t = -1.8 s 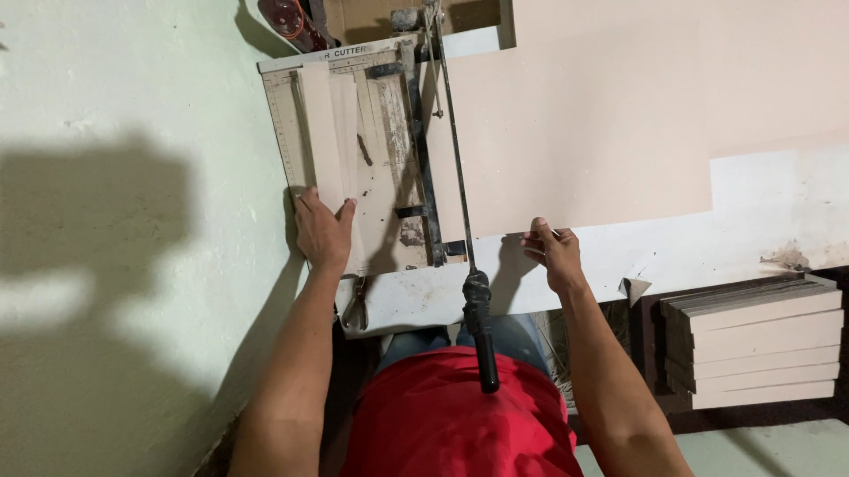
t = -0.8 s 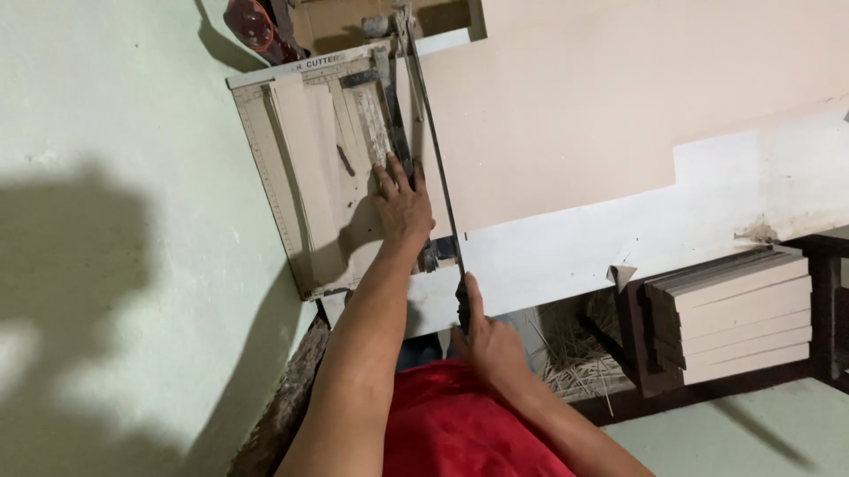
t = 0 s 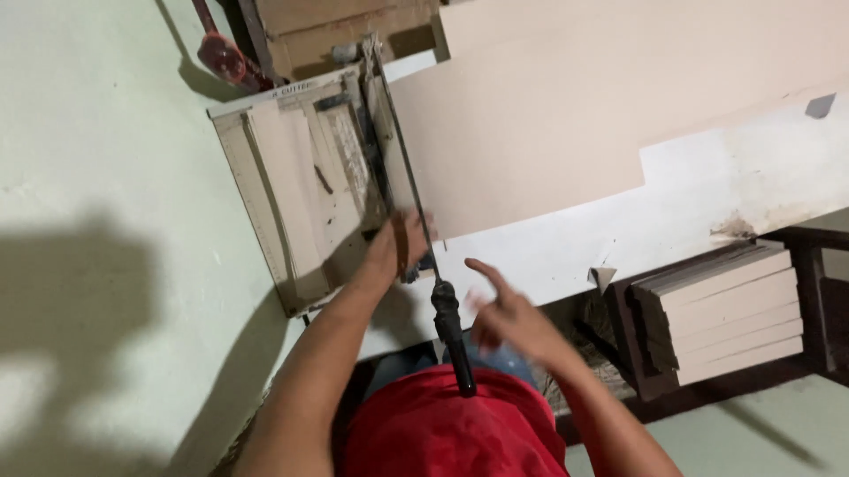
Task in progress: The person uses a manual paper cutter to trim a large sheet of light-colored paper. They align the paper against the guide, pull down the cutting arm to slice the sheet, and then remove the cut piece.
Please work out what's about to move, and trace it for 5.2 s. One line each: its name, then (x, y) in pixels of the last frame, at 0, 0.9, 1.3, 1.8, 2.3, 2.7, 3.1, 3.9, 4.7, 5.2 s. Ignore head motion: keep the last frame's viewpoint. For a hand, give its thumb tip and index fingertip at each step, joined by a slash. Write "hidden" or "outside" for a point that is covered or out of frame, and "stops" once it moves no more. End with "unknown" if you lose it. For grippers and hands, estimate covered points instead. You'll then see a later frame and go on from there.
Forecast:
large beige paper sheet: (520, 135) (512, 143) (507, 146) (500, 142) (510, 145) (510, 145) (512, 143) (488, 140) (495, 142) (499, 143)
beige paper strip: (395, 166) (352, 200) (295, 191) (295, 191) (295, 191) (295, 191) hidden hidden hidden hidden
beige paper strip: hidden hidden hidden hidden (399, 165) (401, 166) (348, 186) (290, 191) (290, 191) hidden
beige paper strip: hidden hidden hidden hidden hidden hidden hidden hidden (395, 162) (278, 182)
left hand: (409, 247)/(412, 220) (380, 302)/(378, 311) (345, 270)/(350, 257) (411, 235)/(390, 175) (411, 236)/(393, 175) (432, 227)/(402, 176) (388, 280)/(383, 283) (427, 238)/(391, 176) (407, 222)/(416, 193) (345, 275)/(348, 272)
right hand: (470, 303)/(471, 259) (503, 219)/(502, 232) (502, 214)/(499, 231) (471, 238)/(474, 260) (449, 320)/(450, 277) (436, 337)/(457, 280) (518, 222)/(539, 229) (467, 228)/(471, 257) (449, 331)/(470, 277) (515, 215)/(519, 226)

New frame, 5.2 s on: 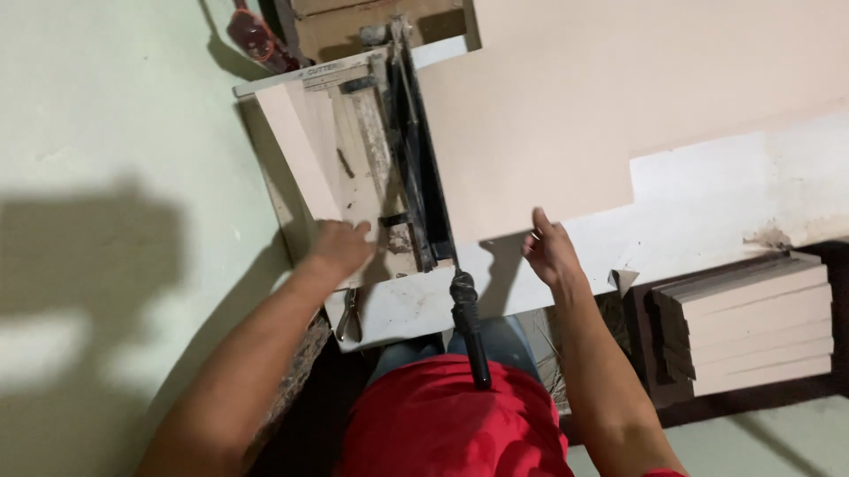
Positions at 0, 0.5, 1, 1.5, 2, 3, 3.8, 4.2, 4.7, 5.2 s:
large beige paper sheet: (525, 138) (505, 136) (515, 139) (515, 139) (513, 135) (495, 140) (504, 138) (502, 150) (481, 137) (498, 135)
beige paper strip: hidden hidden (420, 153) (424, 154) (367, 180) (309, 178) (309, 178) hidden hidden hidden
beige paper strip: hidden hidden hidden hidden hidden hidden (410, 168) (318, 174) stops
left hand: (360, 263)/(364, 260) (440, 224)/(417, 163) (428, 225)/(416, 165) (429, 219)/(421, 164) (401, 260)/(400, 273) (450, 225)/(416, 164) (423, 250)/(425, 253) (361, 250)/(370, 243) (448, 232)/(413, 162) (434, 228)/(418, 164)
right hand: (536, 213)/(540, 224) (502, 215)/(498, 237) (455, 309)/(468, 269) (452, 315)/(468, 269) (527, 213)/(545, 223) (434, 323)/(467, 268) (510, 239)/(500, 238) (526, 223)/(528, 237) (488, 220)/(486, 244) (466, 310)/(473, 268)

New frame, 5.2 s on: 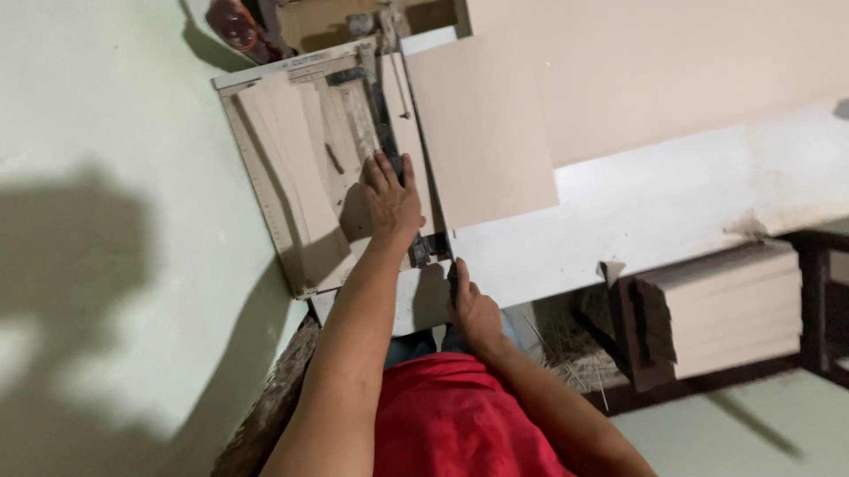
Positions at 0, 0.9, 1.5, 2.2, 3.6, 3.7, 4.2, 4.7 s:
large beige paper sheet: (482, 130) (473, 129) (479, 132) (457, 143) (462, 138) (461, 137) (442, 150) (444, 150)
beige paper strip: (409, 143) (381, 180) (292, 176) (287, 175) (287, 175) hidden hidden hidden
beige paper strip: hidden hidden hidden hidden (348, 164) (298, 168) (292, 178) (292, 178)
left hand: (419, 226)/(401, 161) (414, 276)/(412, 279) (344, 256)/(343, 254) (425, 222)/(403, 169) (386, 258)/(384, 265) (353, 263)/(354, 263) (402, 223)/(398, 189) (415, 231)/(399, 165)
right hand: (454, 307)/(460, 265) (436, 222)/(435, 203) (499, 220)/(506, 231) (488, 218)/(482, 234) (509, 209)/(532, 182) (511, 204)/(527, 180) (499, 213)/(503, 189) (497, 233)/(505, 204)

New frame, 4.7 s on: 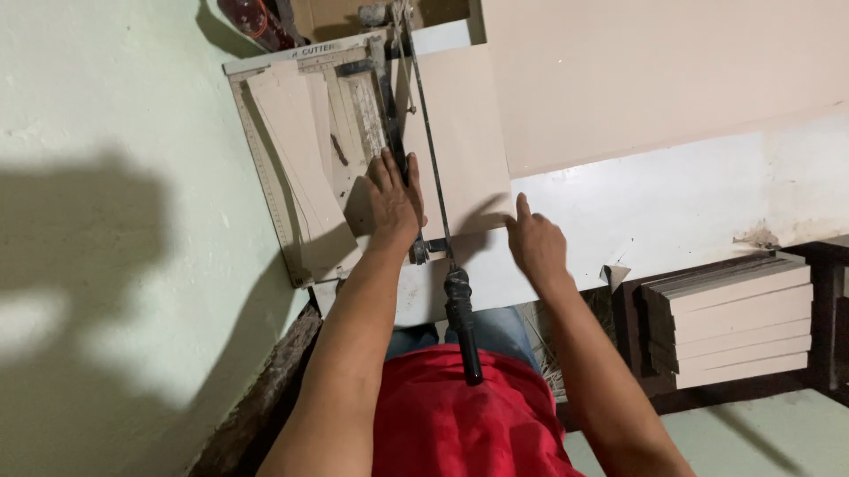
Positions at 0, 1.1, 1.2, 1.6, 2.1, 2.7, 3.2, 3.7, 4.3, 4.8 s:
large beige paper sheet: (456, 142) (467, 149) (465, 141) (464, 176) (444, 143) (458, 141) (458, 141) (455, 137) (453, 132) (435, 153)
beige paper strip: hidden (401, 151) (350, 156) (307, 164) (304, 160) (304, 160) (304, 160) (304, 160) hidden hidden
beige paper strip: hidden hidden hidden hidden hidden (418, 144) (420, 149) (372, 164) (302, 163) (304, 164)
left hand: (423, 223)/(410, 156) (414, 227)/(411, 236) (395, 256)/(393, 264) (358, 253)/(355, 235) (432, 216)/(414, 154) (425, 216)/(414, 153) (426, 217)/(420, 162) (413, 253)/(411, 259) (341, 225)/(342, 204) (327, 191)/(280, 156)
right hand: (505, 228)/(515, 200) (501, 218)/(517, 200) (500, 212)/(518, 190) (506, 235)/(512, 214) (484, 206)/(490, 182) (449, 301)/(462, 260) (443, 318)/(464, 263) (466, 205)/(493, 194) (472, 189)/(488, 176) (451, 195)/(461, 175)

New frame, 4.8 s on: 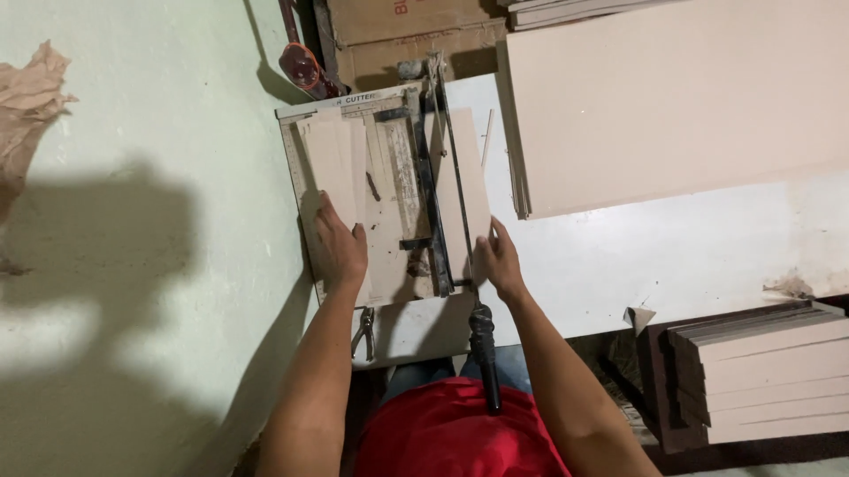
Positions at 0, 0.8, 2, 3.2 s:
beige paper strip: hidden hidden (437, 200) (336, 197)
left hand: (359, 225)/(319, 192) (447, 248)/(429, 200) (443, 263)/(446, 264) (428, 243)/(433, 216)
right hand: (475, 232)/(485, 213) (485, 309)/(505, 265) (498, 249)/(503, 255) (471, 224)/(466, 201)

